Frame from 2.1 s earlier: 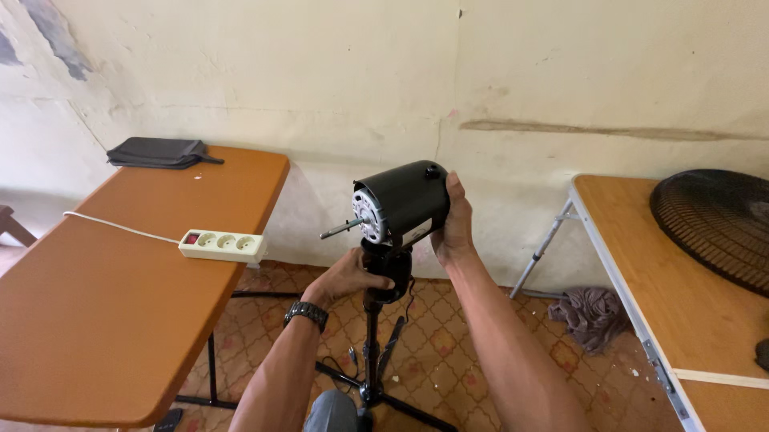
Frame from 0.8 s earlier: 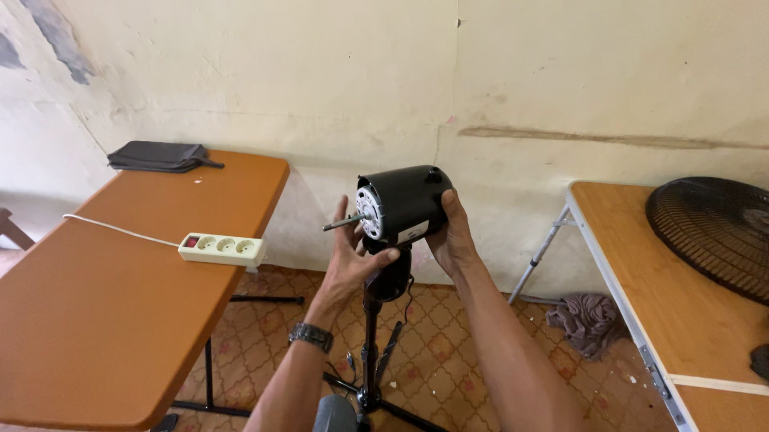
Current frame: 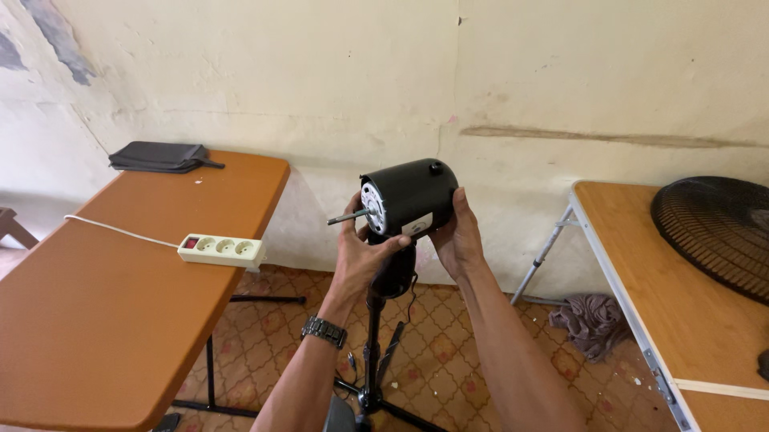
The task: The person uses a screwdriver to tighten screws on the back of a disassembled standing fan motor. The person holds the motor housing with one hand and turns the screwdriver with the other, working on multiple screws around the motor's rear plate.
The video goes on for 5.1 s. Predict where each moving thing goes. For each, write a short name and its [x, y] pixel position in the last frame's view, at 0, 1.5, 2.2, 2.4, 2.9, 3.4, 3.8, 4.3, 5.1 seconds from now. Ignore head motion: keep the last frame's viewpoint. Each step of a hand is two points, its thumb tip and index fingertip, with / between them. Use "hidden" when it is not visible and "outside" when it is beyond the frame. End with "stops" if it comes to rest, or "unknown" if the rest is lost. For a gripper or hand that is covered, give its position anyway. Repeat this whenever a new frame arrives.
black standing fan with exposed motor: [401, 210] [409, 207] [402, 208] [403, 210] [413, 215] [433, 220] [434, 216] [434, 219] [427, 217]
left hand: [412, 242]/[365, 190] [407, 229]/[380, 195] [382, 227]/[359, 196] [387, 232]/[362, 202] [407, 239]/[380, 213] [436, 279]/[428, 250] [448, 274]/[427, 246] [456, 272]/[425, 250] [447, 276]/[439, 251]
right hand: [465, 192]/[433, 182] [401, 232]/[458, 167] [398, 225]/[454, 169] [404, 226]/[453, 169] [433, 232]/[459, 171] [455, 233]/[488, 178] [476, 266]/[500, 222] [491, 286]/[513, 246] outside

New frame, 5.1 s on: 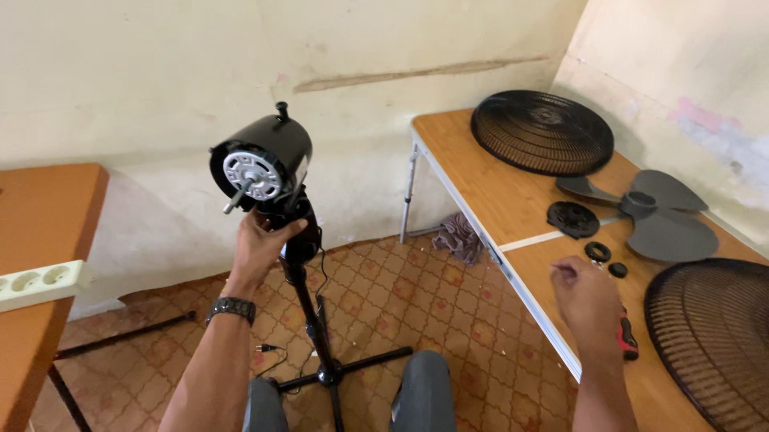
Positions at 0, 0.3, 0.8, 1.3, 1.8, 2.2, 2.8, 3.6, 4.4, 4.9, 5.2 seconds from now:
large red and black screwdriver: [626, 335] [620, 304] [587, 273] [366, 259] [326, 230] [318, 233] [323, 220] [315, 215] [311, 210] [297, 199] [293, 207]
right hand: [552, 268]/[558, 265] [596, 308]/[625, 301] [580, 294]/[595, 270] [373, 268]/[375, 245] [339, 247]/[337, 225] [339, 246]/[334, 225] [345, 233]/[341, 216] [338, 228]/[336, 215] [342, 221]/[328, 205] [351, 210]/[362, 178] [358, 213]/[358, 185]

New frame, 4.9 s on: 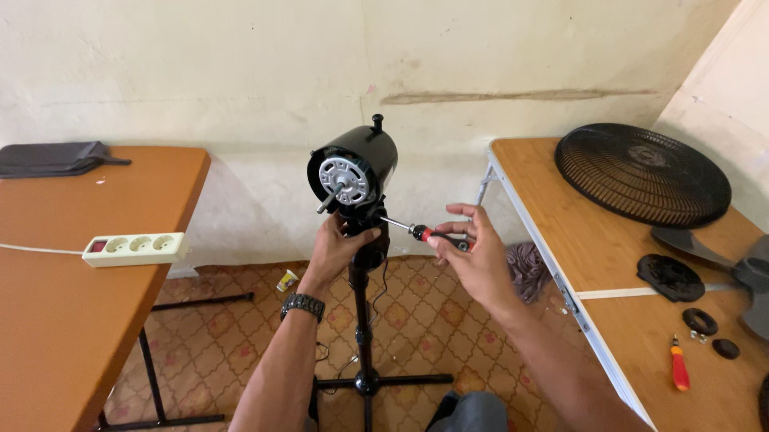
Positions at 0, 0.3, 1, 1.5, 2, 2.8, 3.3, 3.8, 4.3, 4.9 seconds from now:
left hand: [376, 232]/[367, 211] [375, 231]/[366, 210] [365, 231]/[364, 219] [342, 215]/[351, 213] [345, 216]/[356, 214] [348, 213]/[358, 217] stops
right hand: [433, 237]/[447, 207] [438, 241]/[442, 213] [443, 249]/[469, 221] [439, 253]/[461, 228] [442, 255]/[453, 240] [448, 252]/[457, 239] [456, 253]/[457, 250] [449, 251]/[452, 243] [453, 254]/[453, 242] [443, 264]/[456, 240]

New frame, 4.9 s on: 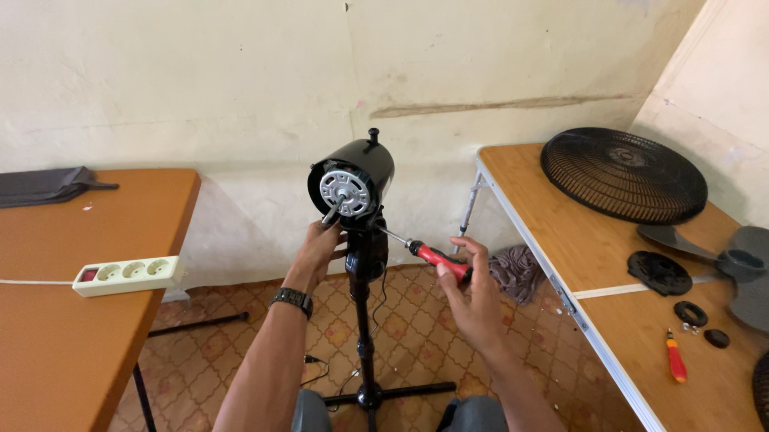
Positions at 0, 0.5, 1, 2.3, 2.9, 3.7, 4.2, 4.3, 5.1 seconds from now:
right hand: [443, 265]/[454, 241] [439, 270]/[452, 243] [437, 261]/[453, 241] [443, 261]/[459, 239] [440, 256]/[453, 240] [446, 257]/[449, 249] [442, 261]/[445, 251] stops

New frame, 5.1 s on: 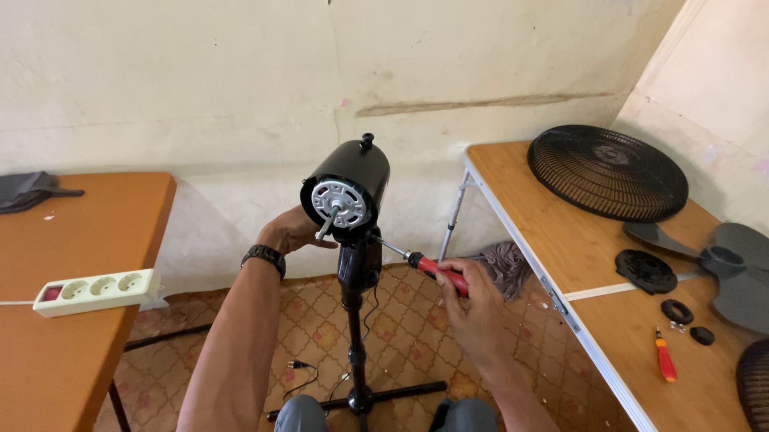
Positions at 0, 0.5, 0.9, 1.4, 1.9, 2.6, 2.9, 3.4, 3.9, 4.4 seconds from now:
left hand: [342, 219]/[346, 211] [342, 219]/[345, 211] [342, 221]/[343, 211] [340, 224]/[343, 211] [344, 211]/[346, 209] [345, 214]/[350, 211] [343, 208]/[349, 206] [346, 215]/[351, 214] [343, 213]/[348, 210] [345, 233]/[352, 234]
right hand: [439, 275]/[441, 264] [433, 281]/[437, 272] [439, 270]/[437, 268] [426, 281]/[430, 265] [426, 284]/[428, 267] [429, 272]/[434, 264] [414, 277]/[418, 266] [421, 279]/[427, 264] [419, 276]/[425, 261] [419, 279]/[436, 268]

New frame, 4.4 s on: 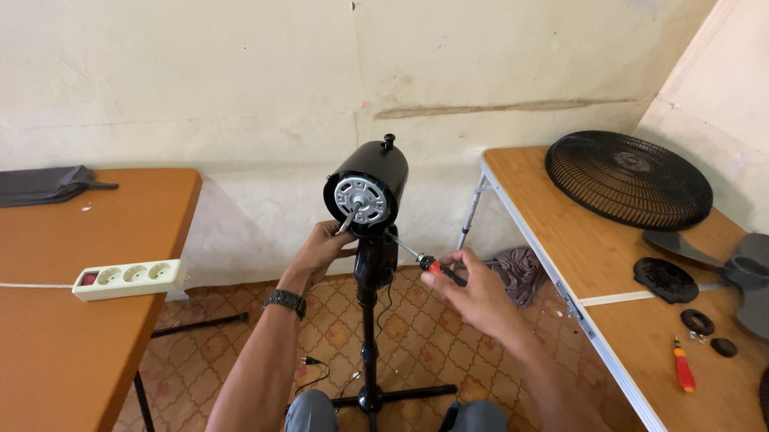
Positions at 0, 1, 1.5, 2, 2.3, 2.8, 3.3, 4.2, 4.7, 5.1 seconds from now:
large red and black screwdriver: [430, 265] [434, 265] [434, 255] stops
right hand: [430, 277]/[447, 267] [449, 258]/[446, 284] [433, 269]/[442, 251] [437, 266]/[439, 248] [439, 257]/[438, 266] [442, 259]/[438, 241] [436, 269]/[443, 248] [433, 260]/[439, 265] [440, 263]/[431, 243] [446, 256]/[453, 232]

